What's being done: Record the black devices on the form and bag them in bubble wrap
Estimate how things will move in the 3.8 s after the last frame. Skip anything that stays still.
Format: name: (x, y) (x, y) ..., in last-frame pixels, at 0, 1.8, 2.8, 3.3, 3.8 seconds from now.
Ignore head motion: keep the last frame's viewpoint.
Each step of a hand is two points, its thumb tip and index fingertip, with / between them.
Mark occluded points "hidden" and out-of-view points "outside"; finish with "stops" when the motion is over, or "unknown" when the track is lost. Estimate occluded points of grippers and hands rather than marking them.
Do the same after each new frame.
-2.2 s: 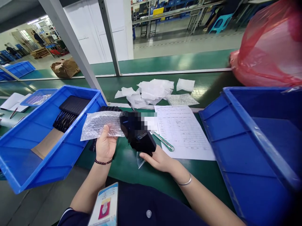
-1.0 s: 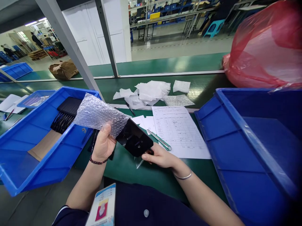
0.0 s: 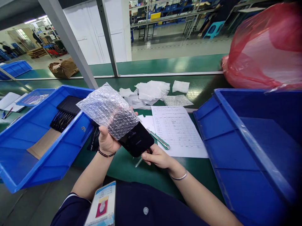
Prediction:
black device with two cables: (134, 136) (104, 126) outside outside (288, 128)
bubble wrap bag: (108, 111) (101, 124) outside outside (291, 126)
left hand: (102, 126)/(122, 109) (108, 129)/(111, 122) unknown
right hand: (141, 156)/(145, 158) (114, 132)/(117, 108) outside outside (166, 171)/(165, 160)

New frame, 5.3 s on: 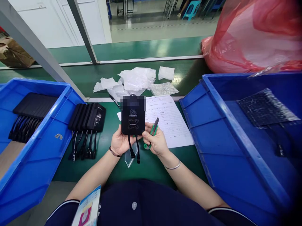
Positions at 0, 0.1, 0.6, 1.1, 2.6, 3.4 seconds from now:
black device with two cables: (133, 116) (133, 116) (132, 116) (133, 116) (128, 121) (135, 123)
left hand: (121, 123)/(133, 121) (121, 123)/(133, 122) (121, 124)/(133, 122) (121, 124)/(132, 122) (115, 128)/(133, 122) (122, 122)/(128, 116)
right hand: (142, 133)/(144, 124) (142, 133)/(144, 124) (143, 133)/(144, 124) (142, 133)/(143, 124) (143, 133)/(144, 132) (148, 127)/(149, 126)

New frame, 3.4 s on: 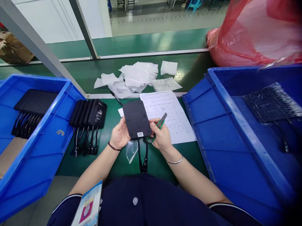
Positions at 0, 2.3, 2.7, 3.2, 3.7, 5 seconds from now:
black device with two cables: (137, 119) (134, 129) (137, 127) (142, 123) (145, 121) (134, 126)
green utility knife: (159, 126) (147, 113) (152, 120) (161, 118) (163, 116) (158, 129)
left hand: (123, 118)/(130, 112) (120, 117)/(131, 115) (126, 118)/(132, 119) (137, 127)/(133, 122) (136, 127)/(134, 121) (123, 119)/(140, 118)
right hand: (151, 123)/(151, 122) (138, 111)/(140, 112) (143, 119)/(144, 119) (149, 118)/(153, 119) (155, 115)/(156, 120) (161, 116)/(155, 113)

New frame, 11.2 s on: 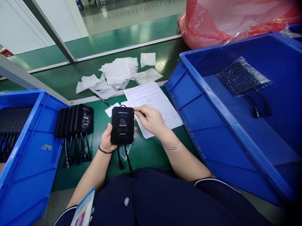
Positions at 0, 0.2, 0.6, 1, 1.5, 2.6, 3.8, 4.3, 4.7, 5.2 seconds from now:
black device with two cables: (122, 126) (122, 126) (122, 126) (123, 126) (123, 125) (123, 126) (112, 121) (110, 121) (118, 125) (119, 125)
green utility knife: hidden hidden hidden hidden hidden hidden (133, 141) (133, 148) (136, 137) (138, 128)
clear protective film: hidden hidden hidden hidden hidden (127, 111) (115, 129) (131, 151) (142, 116) (138, 108)
left hand: (110, 121)/(128, 118) (110, 121)/(128, 117) (111, 122)/(128, 117) (111, 121)/(128, 117) (112, 123)/(127, 119) (115, 125)/(128, 122) (99, 120)/(117, 115) (97, 120)/(114, 112) (106, 122)/(123, 117) (108, 121)/(126, 118)
right hand: (138, 112)/(133, 110) (139, 111)/(133, 110) (139, 111)/(133, 110) (138, 112)/(134, 108) (135, 114)/(138, 112) (134, 114)/(135, 114) (127, 134)/(126, 135) (149, 146)/(150, 146) (144, 103)/(143, 104) (139, 95)/(138, 96)

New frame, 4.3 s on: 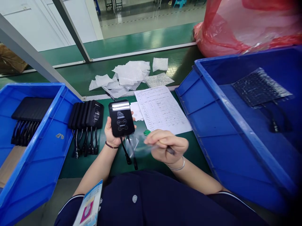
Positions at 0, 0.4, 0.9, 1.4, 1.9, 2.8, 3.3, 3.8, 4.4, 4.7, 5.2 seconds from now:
black device with two cables: (121, 118) (128, 123) (130, 123) (133, 132) (113, 117) (98, 113) (151, 102) (160, 96) (165, 93) (165, 92) (152, 95)
green utility knife: (153, 137) (154, 130) (155, 123) (156, 118) hidden hidden hidden (161, 139) (161, 139) (161, 139) hidden
clear protective film: (141, 148) (153, 116) (148, 108) (149, 114) (151, 120) (129, 146) (132, 144) (132, 144) (132, 144) (132, 144) hidden
bubble wrap bag: hidden hidden hidden hidden hidden hidden (118, 92) (121, 98) (127, 110) (128, 114) (137, 123)
left hand: (109, 115)/(126, 110) (118, 118)/(134, 116) (120, 117)/(137, 117) (123, 119)/(136, 119) (101, 113)/(119, 108) (87, 114)/(103, 103) (119, 95)/(102, 89) unknown
right hand: (163, 142)/(164, 142) (159, 103)/(157, 104) (153, 95)/(152, 97) (130, 109)/(129, 110) (151, 107)/(150, 107) (123, 132)/(121, 132) (148, 125)/(142, 129) (147, 115)/(144, 119) (143, 117)/(145, 114) (143, 117)/(148, 113) (138, 119)/(139, 126)

